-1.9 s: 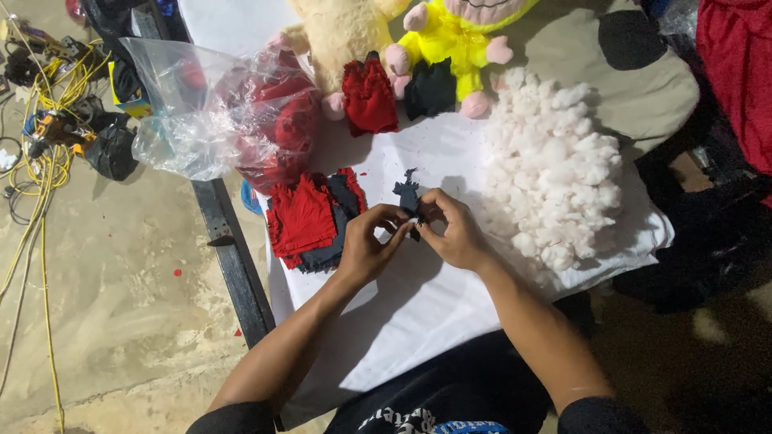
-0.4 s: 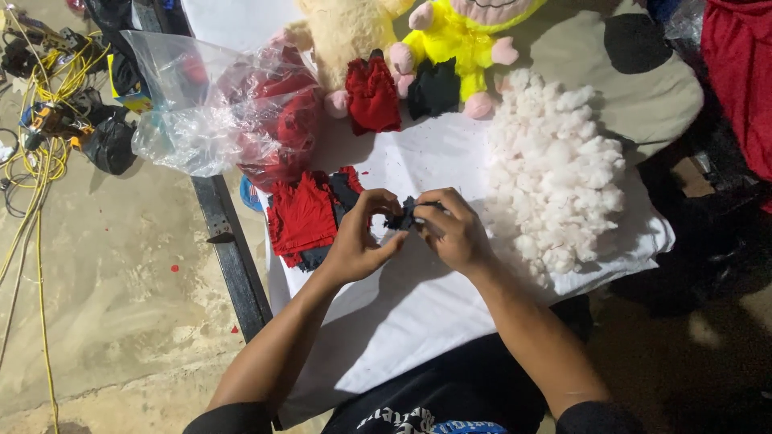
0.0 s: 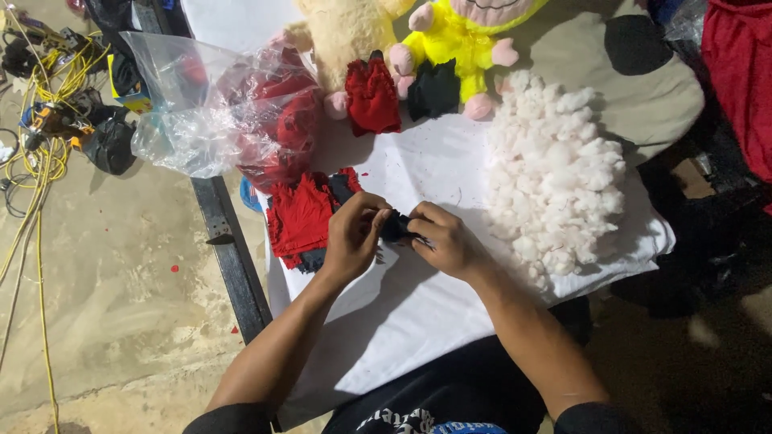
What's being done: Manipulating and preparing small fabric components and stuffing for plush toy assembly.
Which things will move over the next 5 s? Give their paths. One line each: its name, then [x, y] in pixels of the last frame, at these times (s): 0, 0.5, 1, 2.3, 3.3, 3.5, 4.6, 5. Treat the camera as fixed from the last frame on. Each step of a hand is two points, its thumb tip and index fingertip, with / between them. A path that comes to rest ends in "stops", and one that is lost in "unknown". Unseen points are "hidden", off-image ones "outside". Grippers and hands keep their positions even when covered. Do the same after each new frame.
dark navy fabric pouch: [397, 227] [393, 240] [398, 252] [413, 206] [406, 215] [404, 215] [399, 217] [399, 209]
left hand: [389, 211]/[390, 210] [388, 211]/[389, 210] [399, 224]/[405, 221] [401, 219]/[401, 191] [411, 245]/[410, 188] [402, 237]/[405, 189] [397, 232]/[394, 198] [391, 219]/[385, 182]
right hand: [409, 238]/[412, 235] [406, 252]/[397, 232] [418, 255]/[401, 255] [413, 230]/[425, 240] [416, 224]/[424, 230] [416, 227]/[407, 213] [535, 158]/[524, 151] [460, 180]/[438, 167]

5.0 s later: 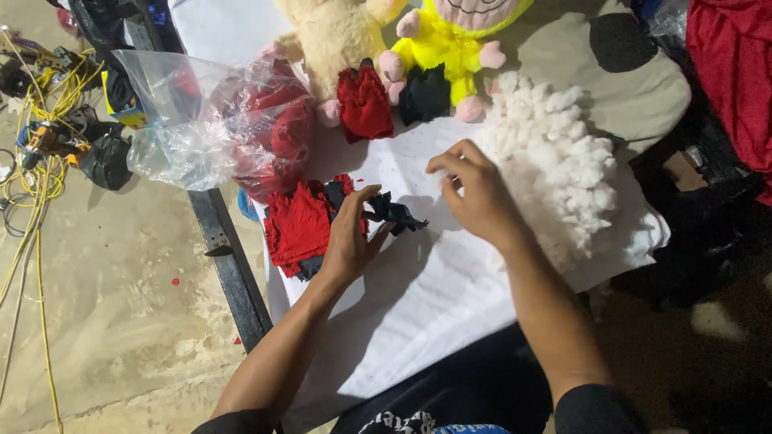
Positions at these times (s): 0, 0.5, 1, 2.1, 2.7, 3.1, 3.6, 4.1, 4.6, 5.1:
white stuffing tuft: hidden [424, 202] [437, 183] [417, 193] [407, 194] [406, 195] [403, 198] [401, 199] hidden hidden
left hand: [386, 223]/[378, 187] [395, 221]/[371, 227] [396, 226]/[371, 217] [380, 214]/[373, 196] [379, 216]/[374, 199] [382, 216]/[374, 199] [382, 215]/[374, 201] [377, 213]/[372, 202] [372, 209]/[374, 207] [376, 210]/[379, 209]
right hand: [451, 182]/[429, 170] [432, 210]/[423, 198] [439, 185]/[430, 180] [412, 194]/[425, 181] [409, 189]/[405, 188] [407, 192]/[412, 184] [398, 209]/[404, 198] [396, 211]/[399, 194] [398, 216]/[393, 206] [393, 218]/[392, 223]

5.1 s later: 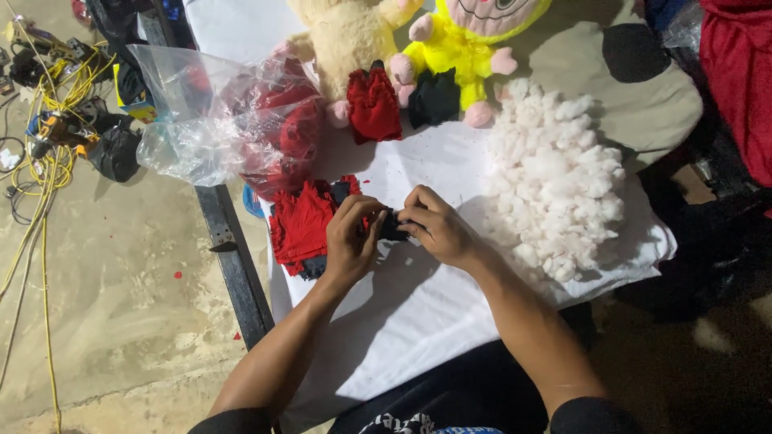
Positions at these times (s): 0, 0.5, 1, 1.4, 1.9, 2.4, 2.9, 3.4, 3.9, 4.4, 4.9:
dark navy fabric pouch: [391, 224] [393, 225] [388, 227] [393, 205] [397, 203] [386, 200] [383, 204] [389, 202] [389, 198] [392, 199] [394, 204]
left hand: [384, 213]/[387, 211] [381, 212]/[385, 212] [391, 217]/[389, 201] [382, 214]/[365, 183] [390, 215]/[376, 186] [371, 201]/[367, 178] [367, 205]/[366, 185] [372, 207]/[369, 186] [375, 204]/[368, 185] [377, 208]/[370, 188] [381, 211]/[374, 188]
right hand: [400, 221]/[399, 226] [405, 236]/[406, 227] [407, 233]/[405, 238] [400, 226]/[412, 235] [405, 219]/[415, 234] [422, 214]/[429, 178] [428, 212]/[427, 213] [413, 203]/[420, 200] [408, 215]/[407, 190] [403, 221]/[419, 222] [407, 222]/[412, 241]

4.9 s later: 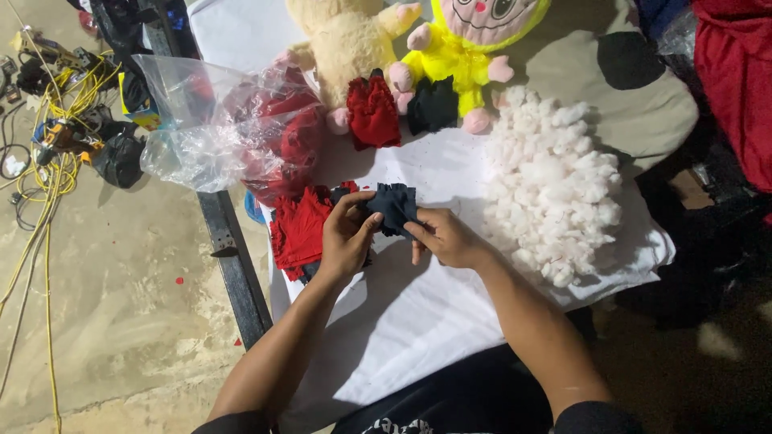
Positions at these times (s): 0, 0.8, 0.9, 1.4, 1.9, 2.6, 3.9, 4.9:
dark navy fabric pouch: [392, 209] [394, 204] [396, 207] [396, 209] [398, 215] [407, 226] stops
left hand: [380, 215]/[372, 193] [380, 212]/[372, 182] [384, 216]/[376, 185] [386, 220]/[378, 185] [391, 224]/[378, 185] [386, 222]/[390, 213] stops
right hand: [406, 226]/[410, 245] [398, 226]/[407, 235] [398, 228]/[409, 237] [400, 226]/[411, 237] [411, 224]/[417, 232] [462, 187]/[461, 174] [421, 220]/[432, 211] [400, 240]/[401, 225]

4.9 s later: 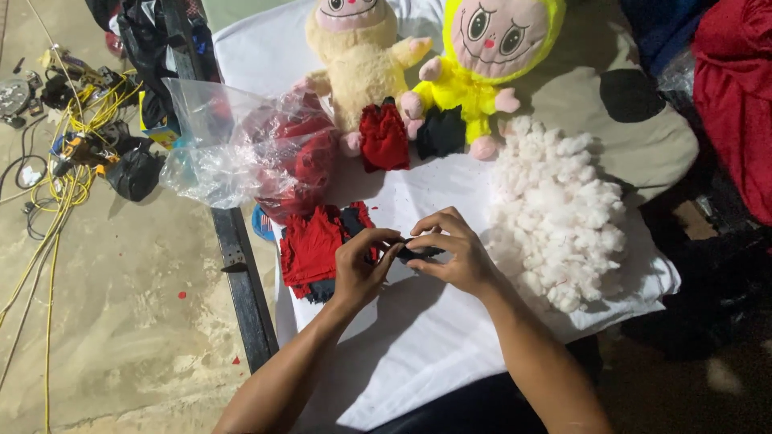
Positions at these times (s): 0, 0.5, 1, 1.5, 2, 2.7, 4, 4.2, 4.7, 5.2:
dark navy fabric pouch: [414, 251] [406, 244] [405, 243] [404, 237] [407, 227] [408, 229] [407, 242] [405, 238] [399, 235] [399, 233]
left hand: [400, 245]/[399, 235] [394, 239]/[391, 227] [395, 243]/[387, 215] [390, 244]/[376, 211] [392, 241]/[388, 210] [397, 246]/[393, 214] [402, 254]/[403, 231] [397, 250]/[400, 226] [392, 250]/[393, 219] [393, 250]/[393, 219]
right hand: [407, 262]/[409, 248] [407, 254]/[408, 238] [416, 255]/[410, 238] [412, 248]/[431, 260] [411, 253]/[425, 257] [412, 255]/[423, 265] [500, 194]/[486, 186] [472, 210]/[458, 204] [443, 217]/[452, 206] [461, 221]/[452, 216]

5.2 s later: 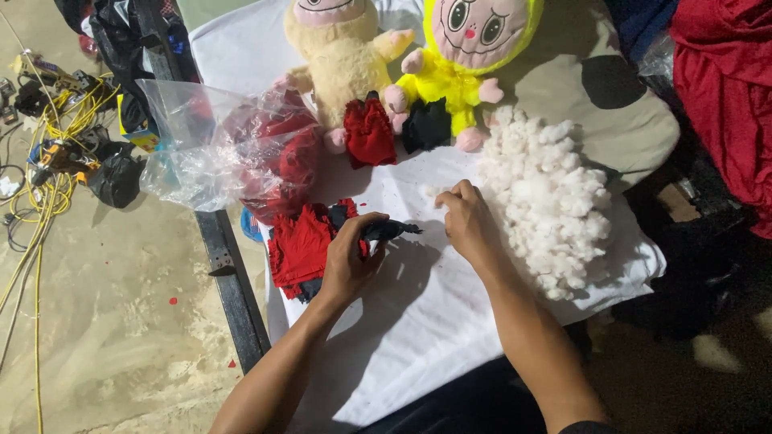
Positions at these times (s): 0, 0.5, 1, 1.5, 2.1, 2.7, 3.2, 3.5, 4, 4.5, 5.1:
dark navy fabric pouch: [388, 229] [392, 229] [390, 231] [395, 235] [389, 248] [388, 242] [392, 239] [390, 225] [391, 223] [390, 222] [357, 211]
white stuffing tuft: [432, 193] [438, 202] [415, 235] [408, 241] [402, 244] hidden hidden hidden hidden hidden hidden
left hand: [384, 246]/[382, 215] [388, 244]/[385, 216] [388, 244]/[390, 219] [386, 239]/[394, 223] [385, 237]/[394, 223] [389, 241]/[381, 206] [392, 243]/[382, 218] [387, 237]/[359, 198] [381, 233]/[364, 209] [381, 231]/[366, 203] [338, 207]/[329, 189]
right hand: [451, 214]/[442, 210] [449, 224]/[448, 216] [429, 226]/[414, 224] [413, 239]/[405, 238] [391, 253]/[397, 235] [407, 227]/[402, 239] [392, 252]/[402, 235] [401, 233]/[407, 226] [399, 231]/[406, 239] [406, 234]/[413, 250] [405, 239]/[390, 222]

